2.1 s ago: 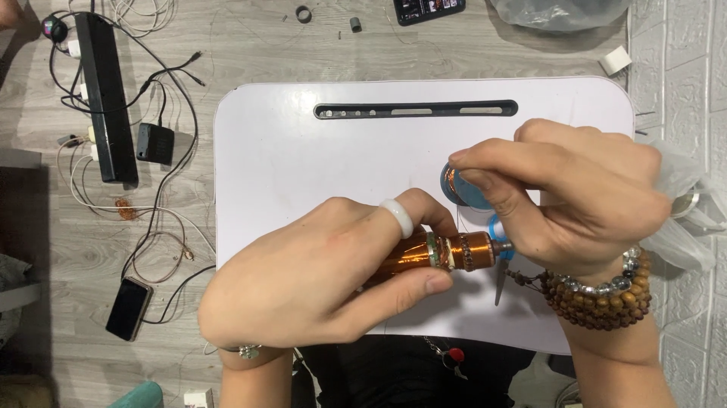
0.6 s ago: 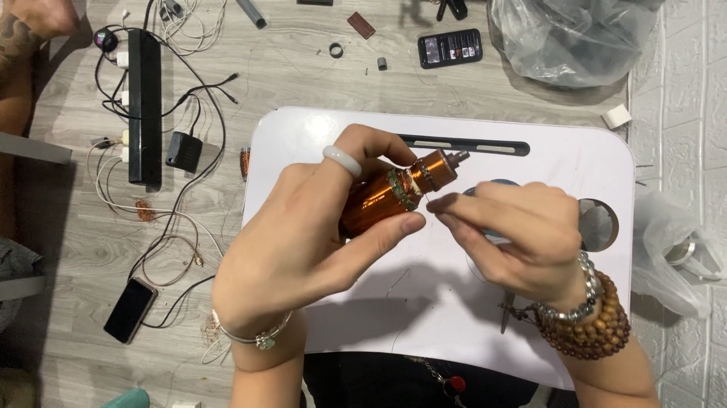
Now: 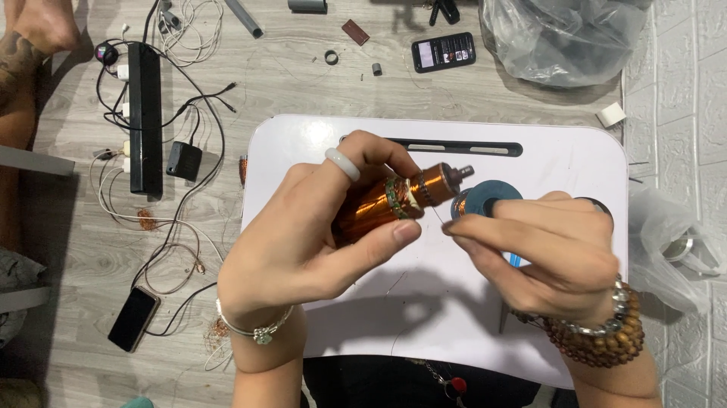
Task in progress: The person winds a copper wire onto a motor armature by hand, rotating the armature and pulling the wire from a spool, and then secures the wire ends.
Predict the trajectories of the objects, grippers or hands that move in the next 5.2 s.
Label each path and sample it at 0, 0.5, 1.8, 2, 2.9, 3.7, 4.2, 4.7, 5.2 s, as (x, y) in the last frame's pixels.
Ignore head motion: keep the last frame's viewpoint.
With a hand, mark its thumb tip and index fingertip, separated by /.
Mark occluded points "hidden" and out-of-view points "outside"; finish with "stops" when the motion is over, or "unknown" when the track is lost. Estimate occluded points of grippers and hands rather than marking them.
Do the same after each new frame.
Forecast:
copper-wound motor armature: (392, 201) (450, 266) (468, 265) (469, 265) (384, 185) (439, 206) (398, 199) (371, 186) (307, 182)
thin copper wire strand: (436, 213) (474, 211) (513, 222) (515, 222) (515, 146) (522, 221) (487, 161) (456, 174) (429, 155)
left hand: (413, 227)/(409, 177) (463, 295)/(464, 232) (469, 276)/(469, 265) (468, 275)/(467, 267) (391, 196)/(402, 181) (450, 221)/(452, 204) (419, 210)/(417, 195) (380, 198)/(383, 180) (308, 177)/(314, 178)
right hand: (460, 226)/(452, 225) (480, 165)/(477, 165) (542, 182)/(532, 169) (544, 177)/(538, 167) (555, 147)/(547, 111) (538, 224)/(533, 217) (511, 145)/(500, 151) (520, 169)/(506, 180) (533, 167)/(531, 163)

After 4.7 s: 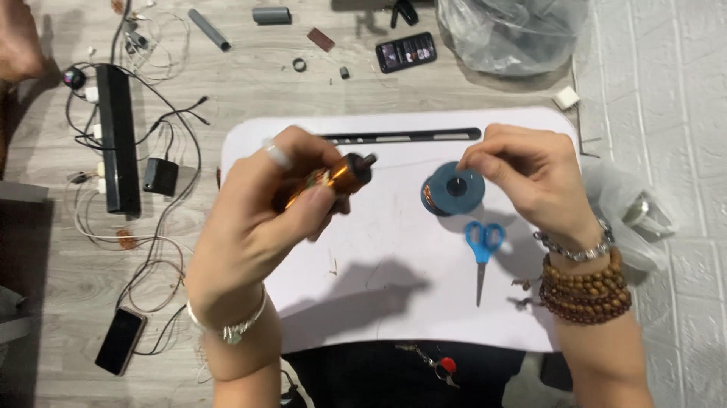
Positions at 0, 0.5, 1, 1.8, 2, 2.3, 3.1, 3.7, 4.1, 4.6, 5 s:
copper-wound motor armature: (326, 181) (272, 186) (246, 225) (216, 270) (205, 270) (199, 278) (144, 277) (162, 279) (170, 278) (174, 283) (198, 287)
thin copper wire strand: (415, 165) (391, 151) (335, 169) (318, 171) (326, 193) (312, 178) (280, 187) (315, 207) (334, 217) (262, 198) (329, 203)
left hand: (334, 191)/(337, 175) (272, 182)/(279, 182) (241, 219)/(251, 219) (215, 270)/(228, 264) (203, 268)/(219, 255) (195, 266)/(211, 256) (133, 266)/(137, 253) (152, 273)/(165, 256) (162, 270)/(173, 257) (164, 275)/(178, 256) (187, 285)/(205, 270)
right hand: (471, 155)/(461, 166) (488, 152)/(486, 149) (506, 149)/(508, 121) (406, 176)/(411, 177) (409, 146)/(408, 148) (440, 114)/(435, 117) (414, 209)/(412, 215) (475, 155)/(471, 150) (481, 193)/(485, 185) (417, 182)/(438, 191) (458, 134)/(458, 134)

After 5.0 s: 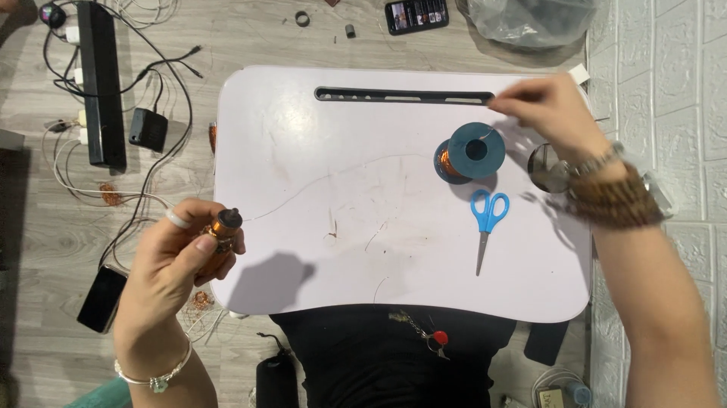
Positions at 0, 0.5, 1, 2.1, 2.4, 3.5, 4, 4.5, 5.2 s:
copper-wound motor armature: (219, 239) (220, 213) (243, 223) (285, 212) (276, 192) (353, 187) (320, 196) (340, 212) (337, 215)
teal spool of copper wire: (471, 153) (471, 153) (471, 153) (471, 153) (474, 145) (443, 205) stops
thin copper wire strand: (346, 170) (330, 146) (359, 158) (389, 180) (367, 167) (386, 190) (340, 216) (376, 236) (383, 188)
left hand: (209, 236)/(227, 223) (216, 198)/(229, 192) (245, 218)/(257, 215) (289, 205)/(296, 202) (275, 180)/(285, 179) (361, 183)/(372, 182) (325, 195)/(333, 193) (344, 214)/(352, 211) (346, 215)/(349, 215)
right hand: (489, 106)/(487, 107) (459, 189)/(453, 190) (451, 119)/(460, 122) (494, 171)/(506, 179) (458, 157)/(484, 126) (396, 167)/(375, 177) (357, 223)/(346, 224) (408, 263)/(395, 258) (404, 168)/(399, 177)

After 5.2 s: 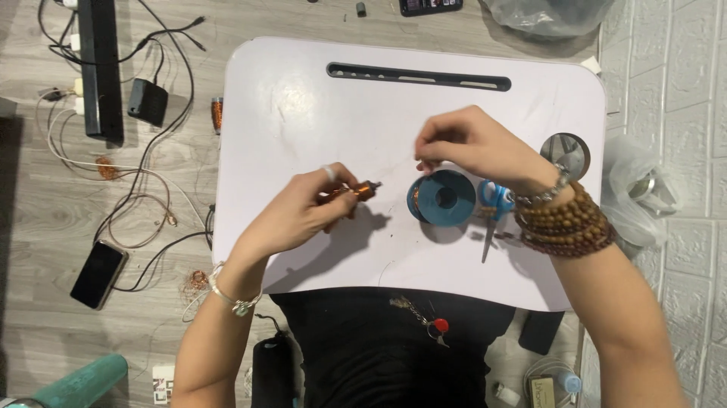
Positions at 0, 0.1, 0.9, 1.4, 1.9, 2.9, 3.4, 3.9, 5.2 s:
copper-wound motor armature: (346, 197) (367, 195) (377, 169) (367, 173) (343, 164) (351, 169) (351, 169) (357, 172) (363, 182)
teal spool of copper wire: (442, 198) (442, 198) (442, 198) (442, 198) (469, 192) (463, 190) (464, 185) (468, 188) (448, 188)
thin copper wire strand: (395, 171) (416, 171) (443, 164) (411, 190) (395, 178) (400, 183) (401, 179) (405, 183) (398, 189)
left hand: (356, 198)/(358, 198) (380, 196)/(376, 199) (389, 169)/(387, 169) (375, 171)/(375, 174) (351, 159)/(353, 161) (364, 181)/(360, 155) (365, 180)/(354, 158) (370, 186)/(361, 152) (371, 186)/(365, 174)
right hand: (418, 150)/(413, 160) (440, 157)/(433, 165) (508, 163)/(503, 167) (482, 229)/(477, 221) (462, 225)/(476, 199) (479, 227)/(471, 199) (478, 232)/(474, 191) (465, 241)/(480, 191) (462, 231)/(462, 194)

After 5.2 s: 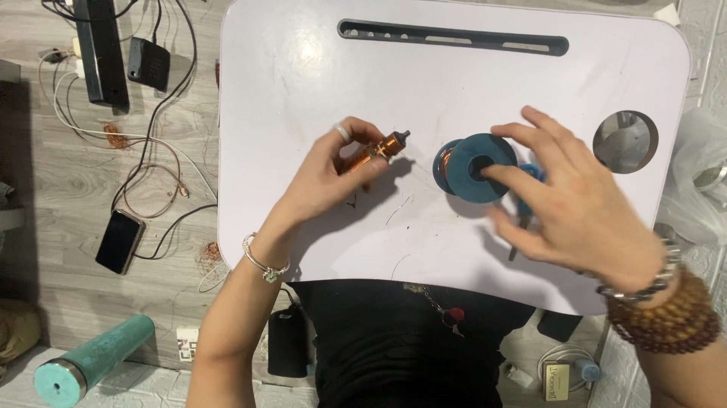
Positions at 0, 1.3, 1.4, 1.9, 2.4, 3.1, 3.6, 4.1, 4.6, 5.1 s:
copper-wound motor armature: (375, 155) (368, 149) (365, 155) (377, 152) (381, 155) (394, 166) (387, 154) (383, 153) (384, 151) (395, 162)
teal spool of copper wire: (475, 168) (495, 161) (495, 160) (479, 152) (456, 161) (484, 157) (493, 155) (504, 156) (491, 155) (492, 152)
thin copper wire strand: (416, 164) (420, 160) (417, 158) (417, 155) (409, 156) (429, 169) (432, 155) (432, 154) (428, 151) (433, 160)
left hand: (384, 161)/(378, 146) (373, 150)/(372, 143) (386, 169)/(372, 145) (372, 156)/(381, 136) (380, 165)/(385, 146) (403, 179)/(396, 153) (396, 168)/(399, 133) (395, 171)/(390, 142) (395, 166)/(395, 129) (392, 165)/(401, 142)
right hand: (488, 215)/(491, 172) (526, 202)/(511, 163) (483, 222)/(512, 169) (453, 203)/(487, 154) (439, 198)/(463, 168) (498, 196)/(503, 165) (491, 188)/(512, 165) (551, 169)/(520, 160) (512, 193)/(504, 163) (501, 195)/(503, 158)

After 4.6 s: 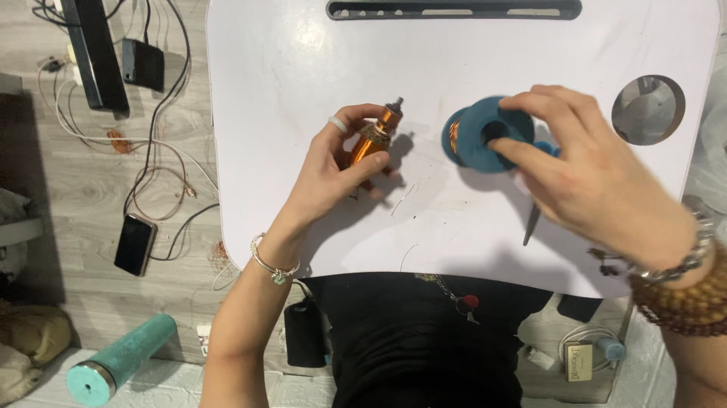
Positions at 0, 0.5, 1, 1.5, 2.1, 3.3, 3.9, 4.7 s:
copper-wound motor armature: (374, 138) (386, 149) (381, 153) (377, 147) (366, 141) (385, 148) (386, 163) (380, 162)
teal spool of copper wire: (488, 134) (490, 130) (488, 120) (496, 121) (502, 125) (471, 140) (449, 144) (460, 154)
thin copper wire strand: (420, 135) (427, 144) (425, 146) (423, 137) (423, 135) (417, 144) (414, 150) (410, 158)
left hand: (386, 154)/(384, 114) (382, 153)/(391, 127) (398, 168)/(391, 143) (372, 141)/(389, 132) (388, 162)/(372, 126) (401, 167)/(387, 137) (402, 176)/(387, 145) (394, 175)/(386, 154)
right hand: (514, 173)/(503, 141) (502, 176)/(502, 136) (496, 181)/(498, 129) (498, 163)/(507, 133) (476, 178)/(507, 133) (456, 193)/(477, 147) (446, 187)/(464, 157) (447, 219)/(479, 160)

